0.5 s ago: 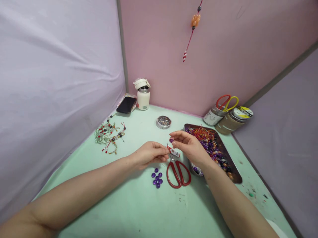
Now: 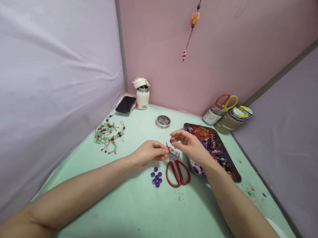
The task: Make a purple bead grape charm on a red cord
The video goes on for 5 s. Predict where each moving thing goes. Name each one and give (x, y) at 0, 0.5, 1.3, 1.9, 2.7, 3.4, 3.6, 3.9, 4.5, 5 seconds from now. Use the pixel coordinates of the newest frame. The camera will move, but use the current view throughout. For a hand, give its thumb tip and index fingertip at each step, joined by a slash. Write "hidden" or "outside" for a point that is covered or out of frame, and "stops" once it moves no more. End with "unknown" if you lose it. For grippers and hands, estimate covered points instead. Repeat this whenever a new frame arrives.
purple bead: (172, 141) (169, 143) (167, 144) (165, 142) stops
left hand: (170, 151)/(168, 153) (171, 150)/(169, 152) (169, 146)/(168, 148) (167, 144)/(166, 144) (165, 142)/(165, 140) (167, 142)/(165, 141) (167, 142)/(166, 140) (168, 142)/(166, 142) stops
right hand: (173, 143)/(171, 136) (171, 146)/(169, 137) (171, 146)/(166, 139) (206, 136)/(203, 137) (203, 133)/(199, 129) (179, 135)/(176, 132) (177, 136)/(174, 133) (174, 139)/(173, 136) stops

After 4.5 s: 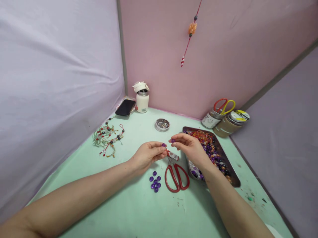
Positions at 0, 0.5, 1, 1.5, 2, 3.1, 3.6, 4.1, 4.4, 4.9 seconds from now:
purple bead: (164, 145) (164, 144) (163, 144) (163, 145) (163, 145) (164, 147) (166, 163) hidden hidden hidden
purple bead: (172, 141) (173, 140) (173, 140) (172, 143) (167, 147) (167, 150) (169, 152) hidden hidden hidden
left hand: (167, 148)/(166, 147) (167, 148)/(166, 147) (167, 147)/(166, 147) (167, 148)/(166, 147) (167, 148)/(167, 148) (167, 152)/(167, 149) (171, 154)/(173, 147) (174, 156)/(179, 154) (173, 154)/(174, 154) (171, 151)/(171, 153)
right hand: (173, 144)/(172, 140) (173, 143)/(172, 139) (173, 143)/(172, 139) (171, 146)/(171, 141) (166, 150)/(167, 146) (168, 146)/(167, 148) (176, 146)/(175, 149) (177, 147)/(175, 152) (175, 149)/(175, 153) (174, 148)/(174, 151)

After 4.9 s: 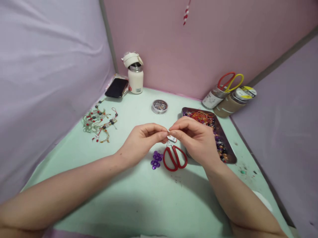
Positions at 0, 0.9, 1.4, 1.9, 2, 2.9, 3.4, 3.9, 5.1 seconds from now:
purple bead: hidden hidden hidden (189, 120) (183, 119) (169, 123) (170, 123) (169, 124) (156, 121)
left hand: (169, 133)/(169, 136) (162, 124)/(160, 126) (161, 123)/(159, 125) (165, 126)/(163, 129) (166, 128)/(165, 132) (166, 131)/(164, 135) (166, 130)/(163, 134) (166, 131)/(163, 136) (157, 122)/(158, 123)
right hand: (172, 130)/(172, 134) (202, 131)/(199, 131) (199, 132)/(197, 130) (192, 121)/(188, 118) (184, 122)/(181, 118) (169, 127)/(170, 122) (170, 126)/(170, 121) (170, 128)/(169, 123) (173, 120)/(172, 119)

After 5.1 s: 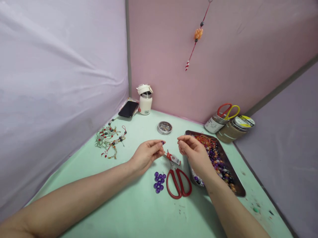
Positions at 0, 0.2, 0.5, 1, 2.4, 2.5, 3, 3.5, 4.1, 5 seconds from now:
purple bead: (163, 142) (161, 142) (164, 147) (164, 147) (162, 149) (162, 149) (163, 150) (163, 151) (165, 153) (169, 150)
left hand: (164, 143)/(164, 144) (163, 143)/(163, 143) (167, 149)/(166, 147) (167, 148)/(165, 147) (164, 151)/(164, 148) (164, 151)/(165, 148) (164, 153)/(165, 149) (164, 154)/(165, 150) (165, 155)/(167, 153) (161, 143)/(164, 147)
right hand: (178, 143)/(177, 142) (170, 147)/(170, 150) (168, 148)/(168, 152) (168, 148)/(168, 150) (173, 147)/(171, 151) (173, 147)/(171, 151) (171, 150)/(170, 153) (173, 150)/(171, 153) (169, 153)/(168, 152) (169, 150)/(168, 149)

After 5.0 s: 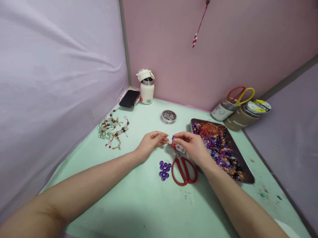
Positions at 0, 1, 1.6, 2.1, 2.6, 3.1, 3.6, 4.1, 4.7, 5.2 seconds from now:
purple bead: (173, 139) (170, 142) (168, 138) (170, 140) (170, 145) (166, 154) (166, 154) (166, 154) (164, 160) (163, 164)
left hand: (165, 133)/(168, 136) (169, 139)/(168, 140) (165, 137)/(166, 137) (168, 137)/(168, 138) (167, 131)/(165, 133) (173, 141)/(169, 134) (174, 144)/(175, 144) (172, 139)/(171, 141) (176, 139)/(175, 142) (175, 136)/(174, 139)
right hand: (173, 139)/(173, 138) (171, 143)/(170, 142) (180, 142)/(178, 140) (177, 139)/(175, 143) (184, 137)/(184, 140) (175, 139)/(173, 142) (175, 139)/(173, 141) (172, 143)/(170, 144) (168, 156)/(165, 158) (167, 161)/(164, 163)

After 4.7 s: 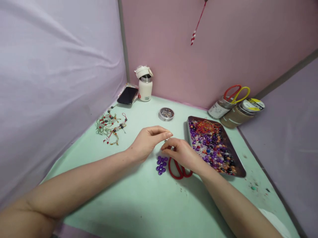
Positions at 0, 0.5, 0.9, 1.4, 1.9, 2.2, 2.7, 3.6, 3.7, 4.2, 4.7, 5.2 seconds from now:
left hand: (172, 135)/(172, 137) (171, 131)/(170, 134) (168, 128)/(167, 129) (162, 126)/(161, 127) (162, 126)/(162, 127) (163, 127)/(163, 128) (172, 139)/(171, 142) (172, 137)/(174, 141) (173, 138)/(174, 141) (173, 139)/(174, 140) (171, 136)/(172, 139) (171, 134)/(169, 137)
right hand: (165, 151)/(162, 153) (164, 156)/(161, 159) (171, 155)/(170, 154) (180, 181)/(170, 180) (176, 174)/(173, 174) (181, 168)/(174, 169) (172, 137)/(169, 137) (175, 132)/(173, 136) (175, 132)/(174, 136) (177, 133)/(175, 137) (176, 132)/(175, 136) (180, 131)/(177, 134)

